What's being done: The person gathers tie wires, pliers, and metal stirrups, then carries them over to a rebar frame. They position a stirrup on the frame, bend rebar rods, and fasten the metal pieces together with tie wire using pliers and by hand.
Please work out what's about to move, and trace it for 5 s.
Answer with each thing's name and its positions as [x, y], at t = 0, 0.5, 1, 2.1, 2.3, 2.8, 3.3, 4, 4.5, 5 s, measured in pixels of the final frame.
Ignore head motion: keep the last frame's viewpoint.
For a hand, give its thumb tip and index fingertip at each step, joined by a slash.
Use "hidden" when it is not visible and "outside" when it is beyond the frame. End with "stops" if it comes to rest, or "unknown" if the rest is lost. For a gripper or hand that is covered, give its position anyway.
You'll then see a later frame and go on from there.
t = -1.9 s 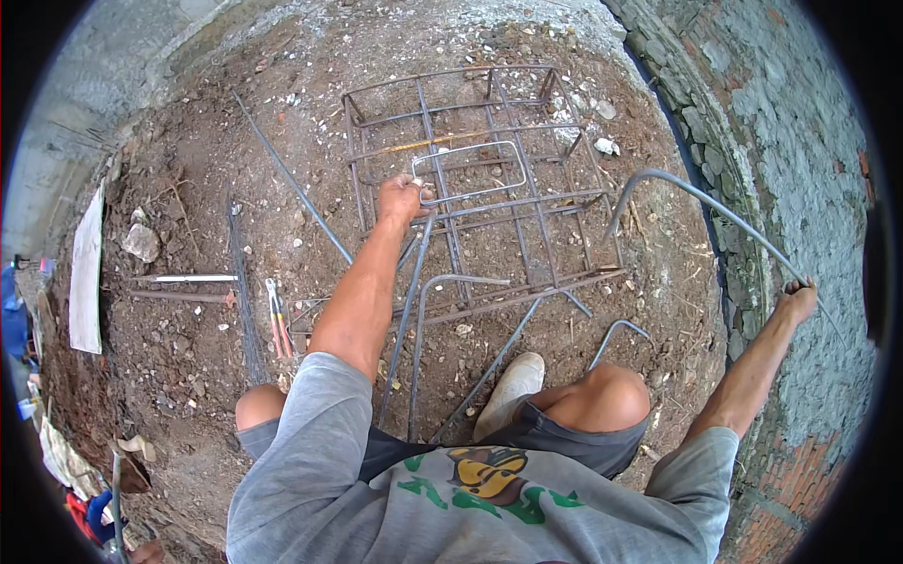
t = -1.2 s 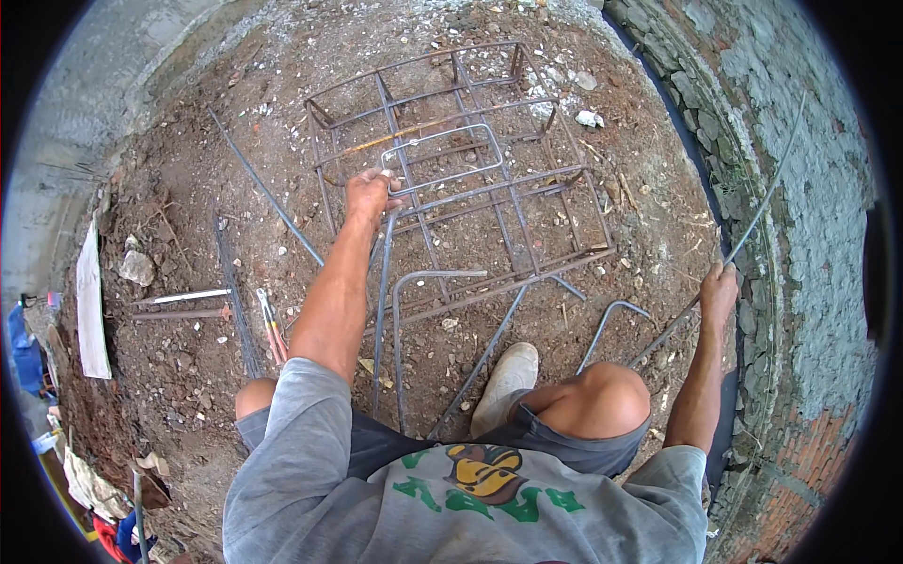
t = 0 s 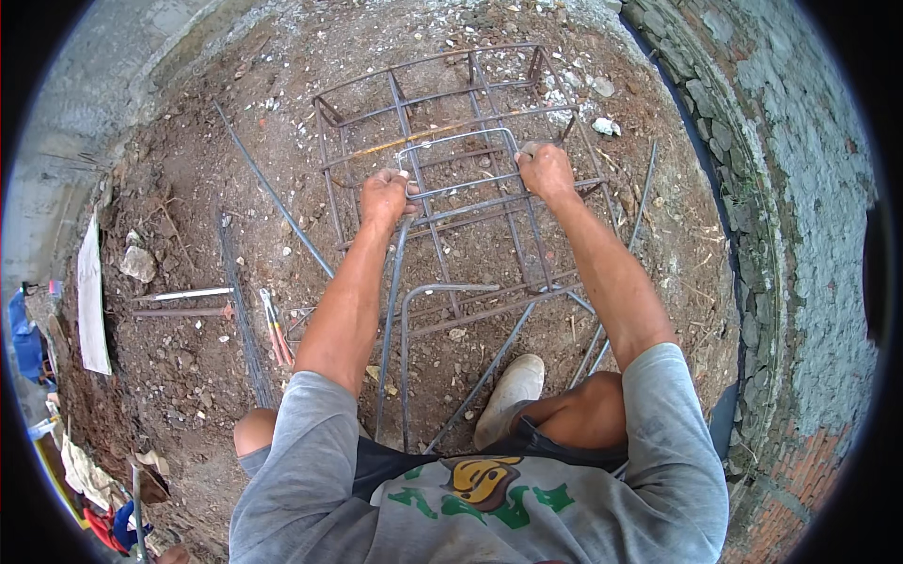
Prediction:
rectangular metal stirrup: [463, 162] [459, 164] [443, 165] [443, 165] [443, 165] [443, 165] [456, 167] [465, 168] stops
thin piece of tie wire: hidden hidden hidden [221, 308] [191, 297] outside [564, 80] [461, 150] [460, 154] [441, 159]
left hand: [405, 175]/[408, 181] [401, 174]/[407, 179] [267, 213]/[273, 214] [224, 316]/[226, 317] [192, 304]/[191, 304] [281, 70]/[275, 60] [392, 161]/[381, 167] [416, 160]/[417, 165] stops
right hand: [516, 155]/[521, 155] [520, 154]/[526, 154] [559, 128]/[561, 139] [335, 230]/[350, 229] [268, 234]/[289, 222] unknown

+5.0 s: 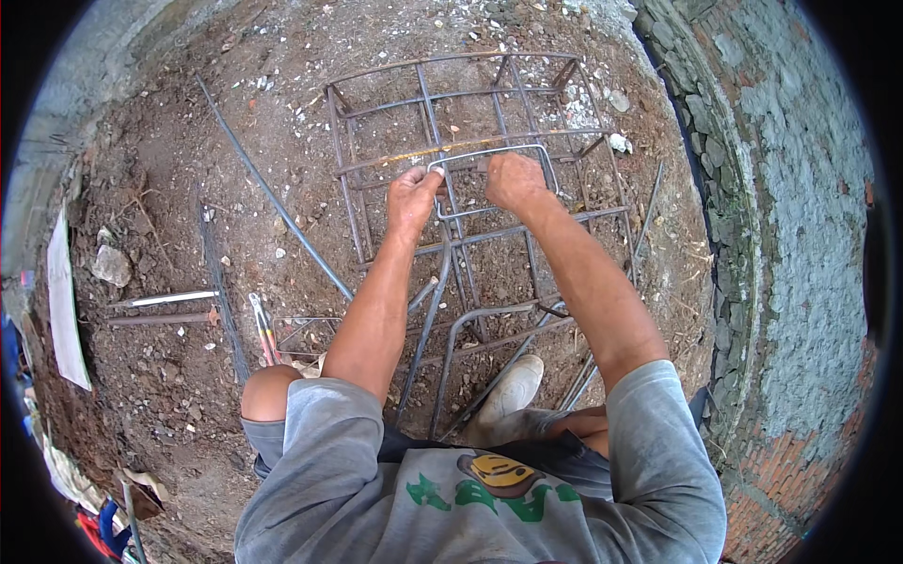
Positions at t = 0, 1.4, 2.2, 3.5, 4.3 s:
thin piece of tie wire: [463, 168] [440, 161] stops
left hand: [440, 170]/[442, 176] [418, 160]/[428, 160] [424, 161]/[432, 162] [430, 161]/[433, 159] [436, 166]/[435, 163]
right hand: [495, 176]/[496, 175] [463, 178]/[457, 172] [466, 176]/[466, 146] [454, 168]/[462, 148] [459, 163]/[461, 150]

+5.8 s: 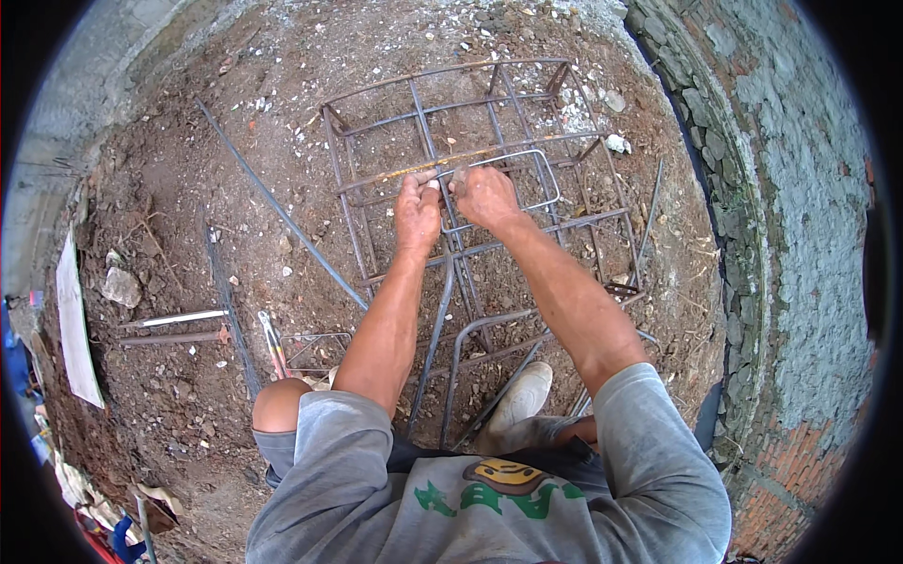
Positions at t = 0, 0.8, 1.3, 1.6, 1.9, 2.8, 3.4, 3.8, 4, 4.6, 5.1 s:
rectangular metal stirrup: [498, 189] [502, 192] [503, 191] [503, 190] [507, 193] stops
left hand: [435, 185]/[436, 175] [437, 181]/[438, 178] [439, 180]/[433, 178] [440, 178]/[434, 177] [440, 180]/[436, 180] [441, 179]/[447, 190] [436, 173]/[449, 178] [435, 173]/[437, 175] stops
right hand: [457, 190]/[464, 189] [457, 157]/[462, 154] [465, 159]/[478, 154] [466, 172]/[472, 163] [466, 180]/[464, 169] [451, 179]/[452, 188] [459, 182]/[450, 176] [468, 185]/[467, 173] [466, 193]/[466, 182] [464, 195]/[469, 193] [461, 178]/[468, 175]

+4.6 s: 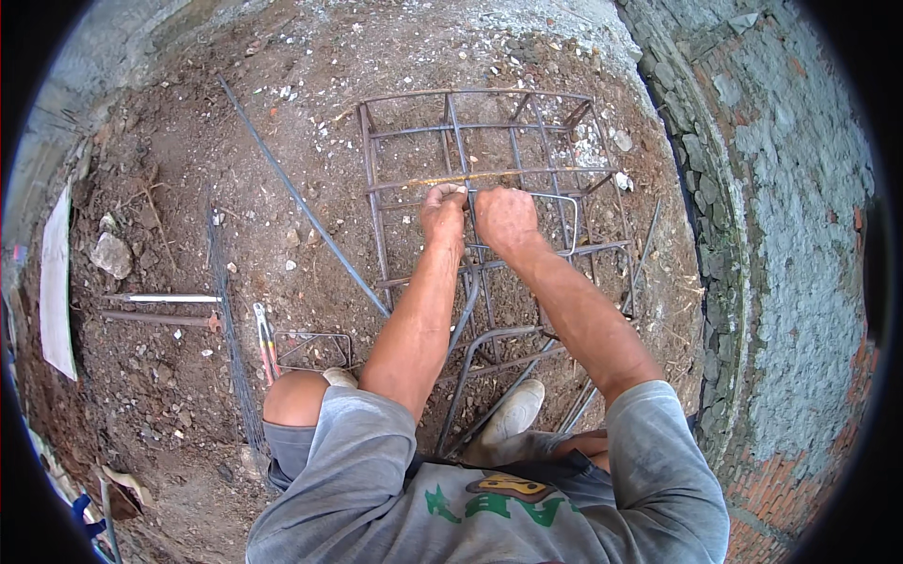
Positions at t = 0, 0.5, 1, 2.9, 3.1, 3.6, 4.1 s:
red-handled pliers: [265, 341] [265, 341] [265, 341] [260, 329] [264, 323] [299, 210] [547, 196]
left hand: [465, 190]/[460, 188] [463, 189]/[460, 189] [475, 198]/[468, 189] [270, 333]/[250, 331] [275, 328]/[259, 324] [274, 152]/[267, 136] [467, 193]/[449, 183]
right hand: [486, 212]/[490, 211] [485, 195]/[491, 193] [478, 198]/[479, 190] [584, 198]/[589, 176] [600, 209]/[603, 189] [411, 261]/[423, 198] [579, 223]/[590, 205]

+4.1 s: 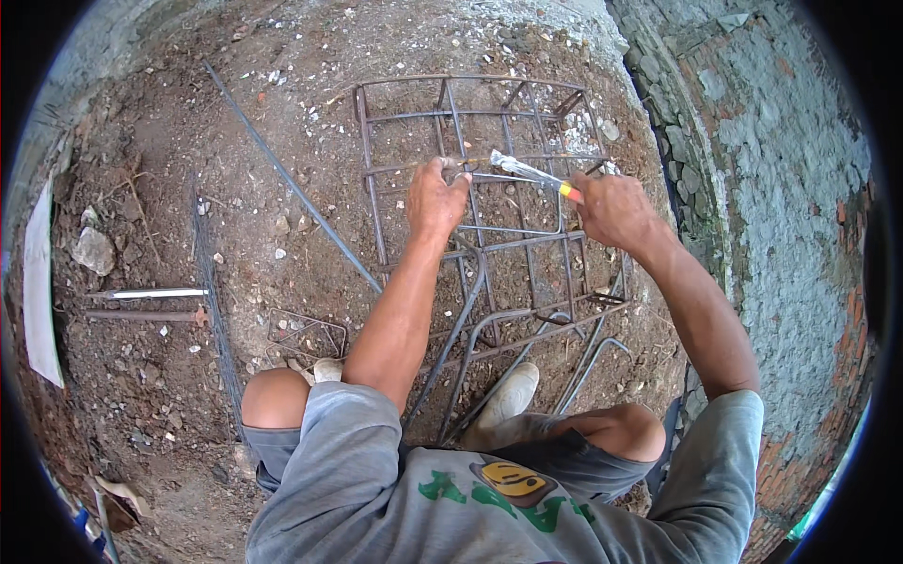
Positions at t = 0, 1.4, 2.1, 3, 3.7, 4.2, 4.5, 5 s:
red-handled pliers: [546, 180] [523, 167] [542, 165] [542, 174] [522, 157] [534, 184] [531, 182] [535, 169]
left hand: [465, 177]/[446, 167] [468, 184]/[468, 180] [525, 191]/[510, 126] [513, 148]/[543, 169] [509, 162]/[533, 178] [461, 193]/[461, 190] [473, 205]/[452, 158] [555, 176]/[544, 159]
right hand: [577, 207]/[586, 190] [567, 185]/[579, 182] [551, 193]/[575, 182] [553, 220]/[577, 201] [573, 148]/[573, 129] [585, 199]/[587, 179] [564, 206]/[592, 208] [570, 198]/[578, 162]

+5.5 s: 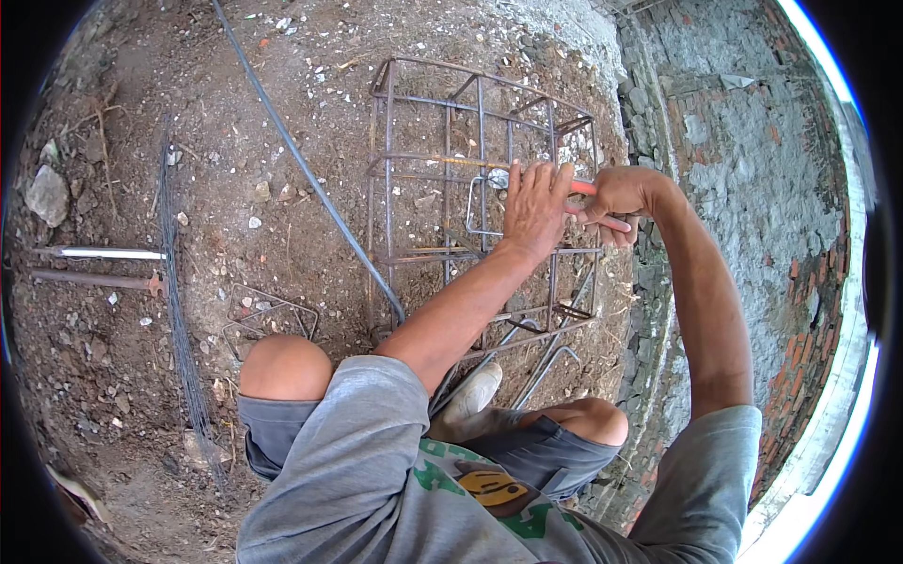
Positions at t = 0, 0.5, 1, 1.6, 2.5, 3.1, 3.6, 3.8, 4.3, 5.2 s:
red-handled pliers: [564, 192] [560, 182] [553, 185] [550, 211] [547, 279] [530, 230] [520, 217] [515, 209] [549, 254] [561, 253]
thin piece of tie wire: [484, 178] [485, 179] [479, 182] [480, 181] [526, 256] [505, 245] [439, 207] [438, 211] [440, 215] [444, 208]
left hand: [560, 206]/[567, 170] [557, 200]/[556, 139] [564, 198]/[563, 145] [539, 224]/[559, 198] [525, 252]/[522, 250] [504, 244]/[504, 242] [445, 211]/[440, 212] [442, 216]/[436, 216] [446, 217]/[440, 217] [449, 213]/[446, 212]
right hand: [580, 221]/[601, 230] [598, 180]/[594, 144] [594, 196]/[606, 188] [577, 232]/[589, 236] [561, 311]/[545, 292] [550, 266]/[529, 228] [539, 251]/[538, 230] [538, 252]/[536, 238] [563, 295]/[565, 281] [566, 290]/[580, 269]

